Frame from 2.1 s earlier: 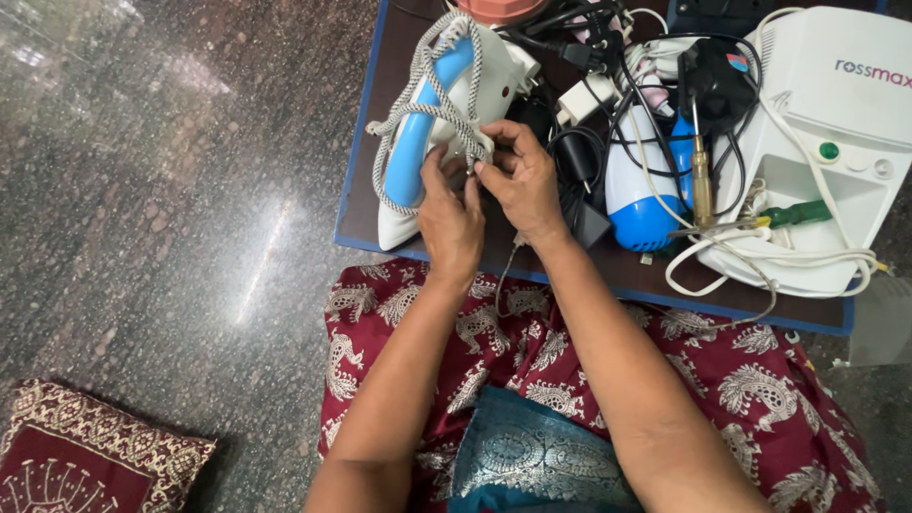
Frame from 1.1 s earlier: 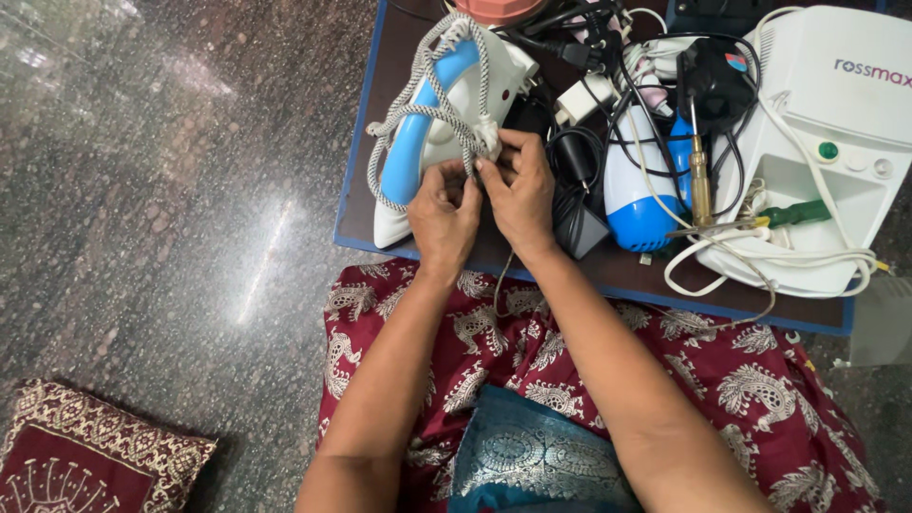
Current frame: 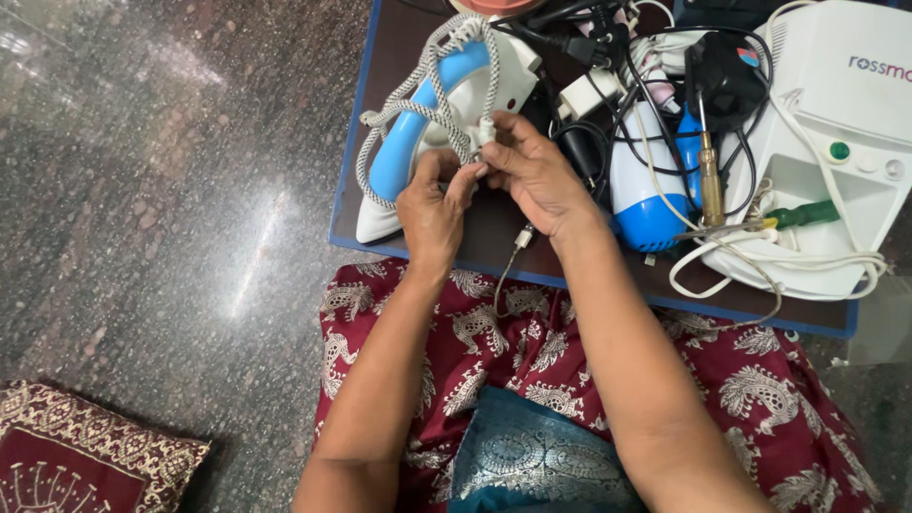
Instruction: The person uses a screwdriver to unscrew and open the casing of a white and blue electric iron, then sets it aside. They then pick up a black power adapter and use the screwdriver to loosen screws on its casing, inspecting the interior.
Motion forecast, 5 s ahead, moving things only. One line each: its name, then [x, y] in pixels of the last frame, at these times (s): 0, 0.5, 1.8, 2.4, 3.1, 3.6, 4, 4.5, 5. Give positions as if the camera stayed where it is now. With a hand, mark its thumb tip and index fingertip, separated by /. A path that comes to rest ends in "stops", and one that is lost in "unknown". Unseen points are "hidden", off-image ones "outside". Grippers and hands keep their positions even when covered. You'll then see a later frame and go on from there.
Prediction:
amber-handled screwdriver: [708, 161] [708, 161] [708, 161] [708, 161] [708, 161] [708, 161] [701, 164] outside outside
thin beige USB cable: [499, 292] [499, 292] [499, 292] [499, 292] [498, 305] [481, 276] [496, 284] [474, 260] [474, 260]
black plug with cord: [580, 48] [580, 48] [580, 48] [580, 48] [580, 48] [580, 48] [580, 48] [589, 58] outside
left hand: [481, 163]/[463, 166] [505, 212]/[481, 173] [425, 160]/[393, 113] [408, 148]/[365, 109] [518, 229]/[514, 206] [505, 201]/[500, 190] [526, 176]/[534, 164] [555, 95]/[568, 38] [568, 24]/outside
right hand: [488, 140]/[483, 114] [473, 143]/[476, 116] [493, 168]/[492, 123] [513, 198]/[505, 157] [631, 273]/[636, 275] [628, 265]/[632, 267] [689, 183]/[714, 144] [900, 179]/[889, 168] outside

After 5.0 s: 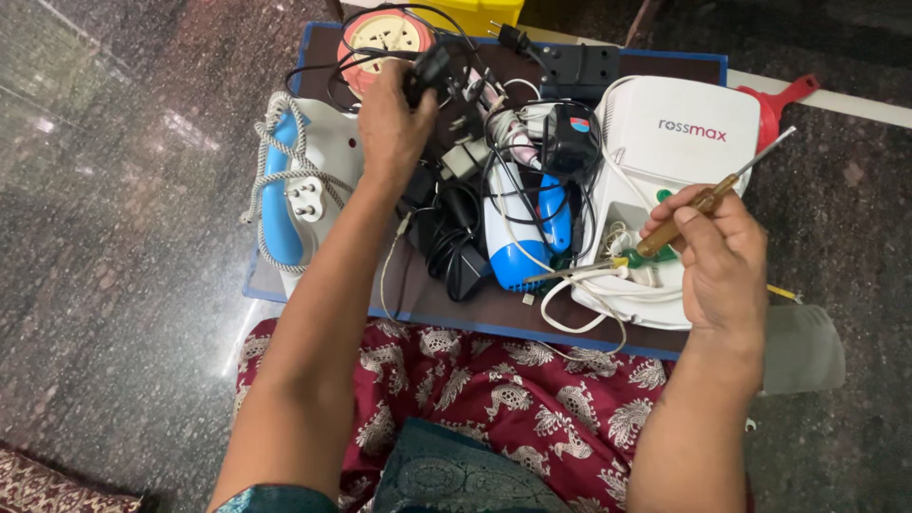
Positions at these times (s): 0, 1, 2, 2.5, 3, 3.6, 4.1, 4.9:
amber-handled screwdriver: [715, 194] [728, 196] [583, 234] [543, 250] [543, 258] [493, 286] [481, 283] [478, 287]
black box-shaped power adapter: [570, 140] [573, 137] [462, 201] [468, 201] [469, 210] [452, 192] [456, 197] [449, 204]
black plug with cord: [430, 71] [434, 146] stops
left hand: [429, 99]/[410, 76] [604, 160]/[565, 113] [415, 181]/[475, 196] [424, 190]/[466, 201] [423, 194]/[466, 208] [407, 191]/[448, 203] [410, 196]/[449, 197] [411, 200]/[437, 185]
right hand: [679, 202]/[671, 191] [698, 212]/[699, 191] [568, 251]/[559, 221] [542, 270]/[541, 236] [542, 280]/[540, 244] [496, 302]/[486, 270] [488, 300]/[476, 270] [480, 303]/[484, 279]

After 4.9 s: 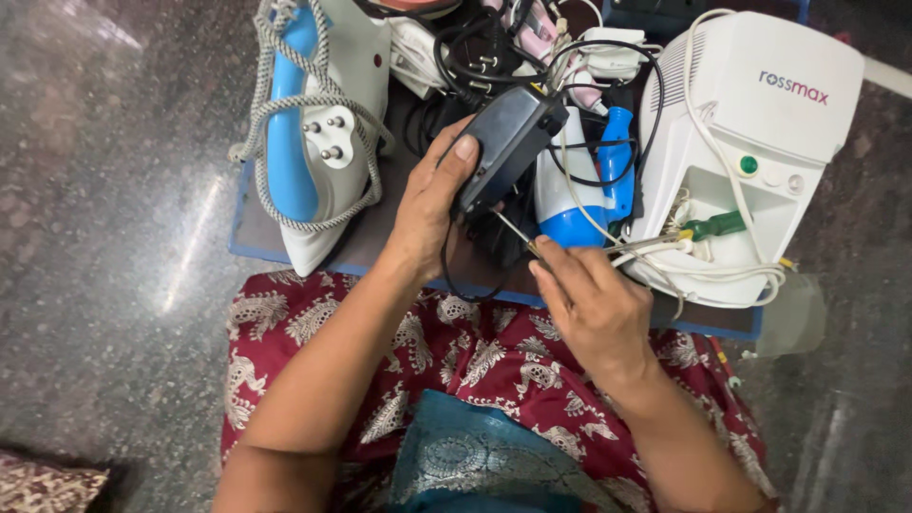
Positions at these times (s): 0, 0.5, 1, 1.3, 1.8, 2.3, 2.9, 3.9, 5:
amber-handled screwdriver: [539, 254] [539, 254] [572, 259] [587, 257] [559, 266] [563, 264] [547, 273] [550, 271] [545, 264]
black box-shaped power adapter: [506, 147] [504, 153] [552, 185] [475, 123] [513, 150] [515, 157] [514, 157] [512, 162] [513, 164]
left hand: [467, 142]/[489, 119] [478, 153]/[485, 118] [529, 219]/[507, 134] [411, 133]/[482, 141] [457, 162]/[505, 168] [487, 173]/[506, 164] [496, 180]/[495, 152] [498, 175]/[497, 151] [495, 172]/[501, 175]
right hand: [540, 272]/[548, 246] [538, 266]/[547, 241] [565, 256]/[558, 248] [595, 276]/[598, 238] [569, 291]/[572, 250] [576, 295]/[575, 253] [558, 297]/[548, 269] [565, 278]/[552, 275] [561, 280]/[555, 261]

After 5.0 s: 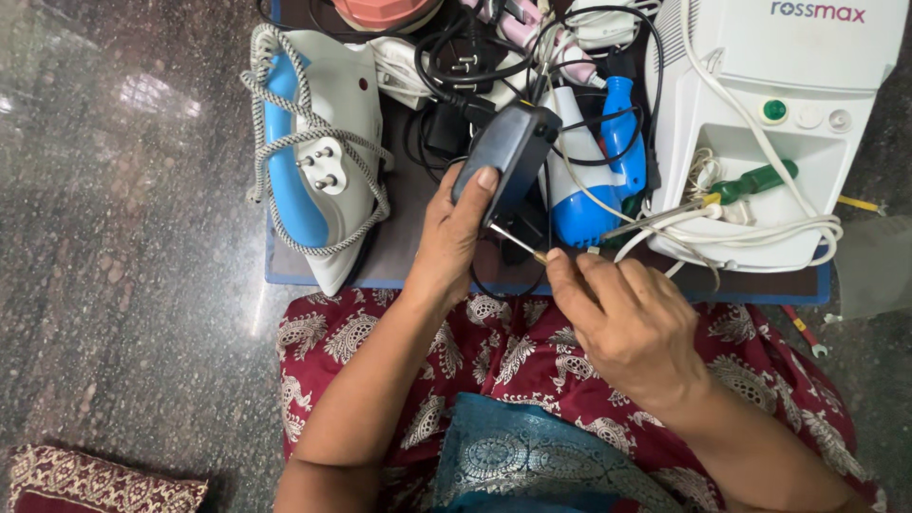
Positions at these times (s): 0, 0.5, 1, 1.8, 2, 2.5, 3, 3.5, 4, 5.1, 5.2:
amber-handled screwdriver: [546, 259] [564, 255] [551, 255] [547, 258] [548, 256] [552, 257] [542, 255] [543, 258] [534, 247] [615, 210] [613, 206]
black box-shaped power adapter: [507, 161] [518, 168] [527, 168] [523, 167] [521, 165] [518, 167] [489, 155] [492, 156] [492, 153] [517, 194] [519, 194]
left hand: [487, 173]/[500, 173] [470, 158]/[510, 182] [483, 161]/[518, 190] [485, 164]/[510, 185] [483, 163]/[509, 184] [488, 170]/[503, 175] [474, 170]/[481, 161] [481, 177]/[470, 147] [477, 165]/[482, 156] [479, 169]/[519, 188] [483, 170]/[520, 187]
right hand: [565, 274]/[554, 255] [572, 278]/[576, 241] [565, 275]/[558, 246] [570, 277]/[555, 252] [569, 276]/[555, 251] [570, 279]/[563, 250] [558, 280]/[554, 247] [563, 263]/[543, 260] [543, 262]/[538, 239] [612, 227]/[619, 183] [614, 225]/[620, 181]

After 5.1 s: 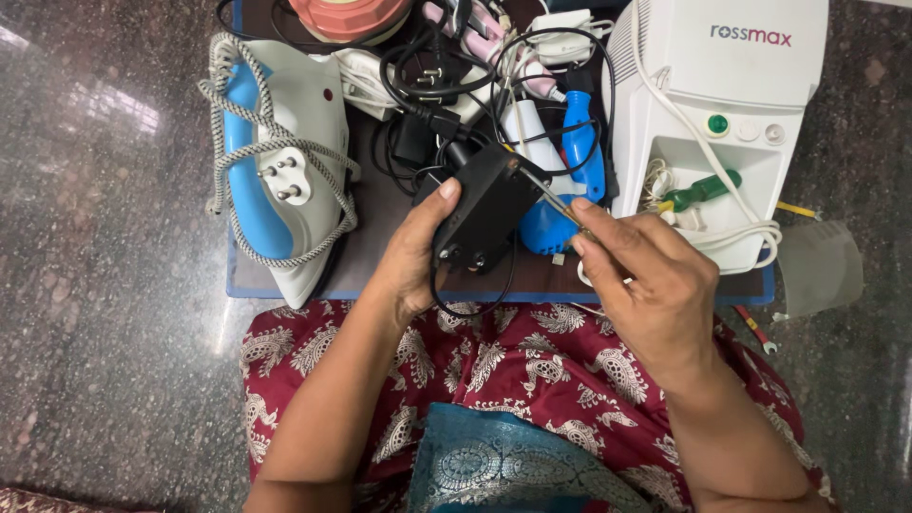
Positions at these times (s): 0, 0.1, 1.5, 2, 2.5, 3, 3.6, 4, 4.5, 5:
amber-handled screwdriver: [579, 224] [577, 220] [586, 222] [579, 219] [565, 212] [567, 216] [562, 232] [532, 253] [522, 261] [536, 244]
black box-shaped power adapter: [484, 208] [487, 207] [479, 200] [468, 207] [466, 209] [468, 206] [445, 182] [417, 179] [420, 186] [424, 184]
left hand: [447, 184]/[487, 202] [451, 185]/[488, 201] [439, 192]/[473, 167] [423, 178]/[468, 178] [427, 181]/[465, 170] [455, 200]/[463, 166] [409, 172]/[442, 139] [329, 156]/[430, 138] [339, 153]/[427, 135] [342, 157]/[430, 131]
right hand: [577, 240]/[581, 198] [578, 238]/[583, 196] [584, 236]/[590, 194] [582, 231]/[583, 197] [579, 231]/[567, 200] [576, 239]/[570, 209] [585, 215]/[542, 227] [535, 272]/[535, 239] [532, 277]/[521, 243] [550, 259]/[538, 235]

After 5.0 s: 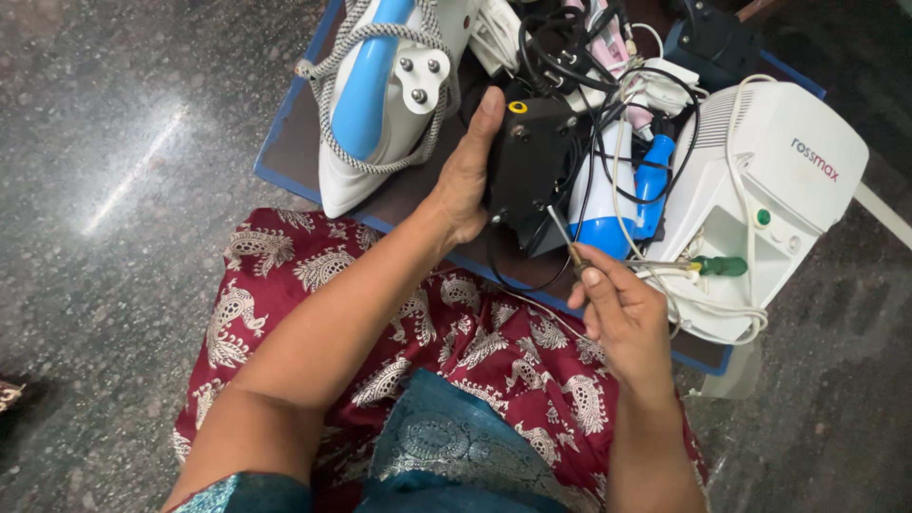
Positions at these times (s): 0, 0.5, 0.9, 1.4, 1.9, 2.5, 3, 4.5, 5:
amber-handled screwdriver: [576, 256] [567, 264] [576, 262] [574, 262] [574, 249] [585, 258] [581, 258] [555, 256] [562, 251]
black box-shaped power adapter: [529, 160] [533, 157] [533, 154] [543, 177] [533, 154] [520, 143] [526, 146] [530, 159] [521, 153]
left hand: [487, 95]/[546, 117] [490, 94]/[550, 118] [486, 93]/[549, 113] [532, 138]/[559, 144] [494, 90]/[547, 120] [468, 69]/[538, 99] [476, 76]/[546, 106] [512, 107]/[535, 133] [491, 78]/[538, 121]
right hand: [587, 273]/[577, 249] [588, 271]/[569, 252] [596, 269]/[575, 250] [581, 269]/[576, 248] [570, 267]/[578, 237] [589, 281]/[598, 247] [583, 274]/[594, 245] [547, 267]/[562, 242] [568, 268]/[564, 242]

